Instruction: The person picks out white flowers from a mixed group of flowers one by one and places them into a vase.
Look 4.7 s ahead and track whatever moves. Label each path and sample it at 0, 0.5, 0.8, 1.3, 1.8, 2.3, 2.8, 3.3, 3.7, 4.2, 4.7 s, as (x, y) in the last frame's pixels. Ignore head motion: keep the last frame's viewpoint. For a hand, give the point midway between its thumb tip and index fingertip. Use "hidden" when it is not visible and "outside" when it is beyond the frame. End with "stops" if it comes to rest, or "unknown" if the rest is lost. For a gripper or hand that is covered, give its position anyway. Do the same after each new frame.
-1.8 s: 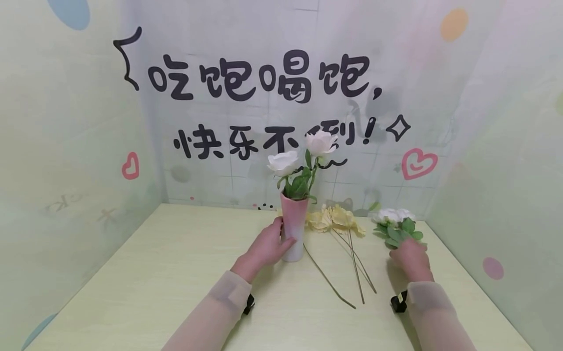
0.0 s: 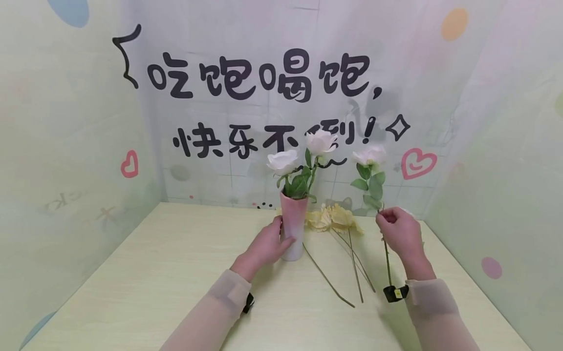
white rose with leafy stem: (378, 203) (375, 196) (372, 190) (369, 164) (359, 130) (357, 105) (331, 118) (300, 149) (296, 169) (289, 176) (289, 176)
right hand: (371, 216) (367, 211) (362, 208) (356, 187) (340, 158) (330, 136) (312, 145) (291, 172) (292, 186) (299, 193) (311, 208)

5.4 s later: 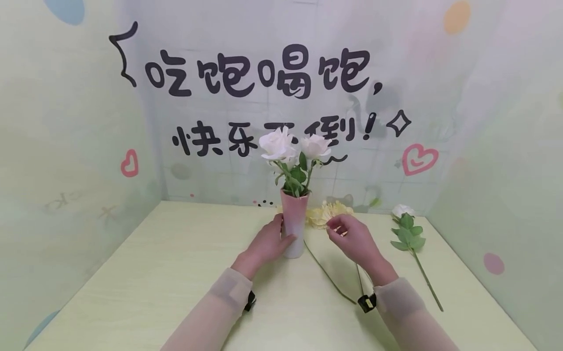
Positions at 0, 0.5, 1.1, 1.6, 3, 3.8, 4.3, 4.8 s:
white rose with leafy stem: (412, 248) (412, 248) (412, 248) (412, 248) (401, 243) (390, 217) (387, 202) (387, 193)
right hand: (320, 229) (344, 223) (378, 228) (399, 243) (394, 254) (382, 229) (378, 219) (377, 214)

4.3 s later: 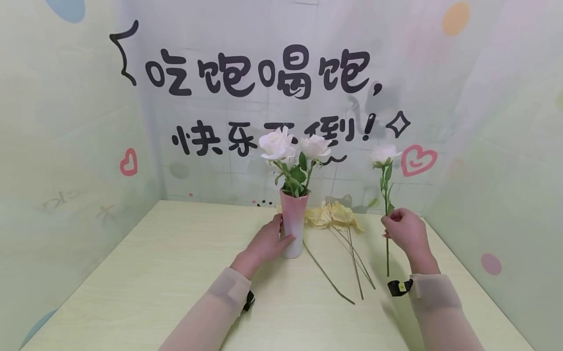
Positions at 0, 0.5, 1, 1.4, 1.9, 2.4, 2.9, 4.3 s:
white rose with leafy stem: (387, 201) (388, 192) (387, 186) (386, 180) (380, 159) (369, 129) (368, 104) (312, 139)
right hand: (378, 220) (376, 215) (375, 210) (371, 206) (361, 187) (350, 158) (337, 139) (299, 167)

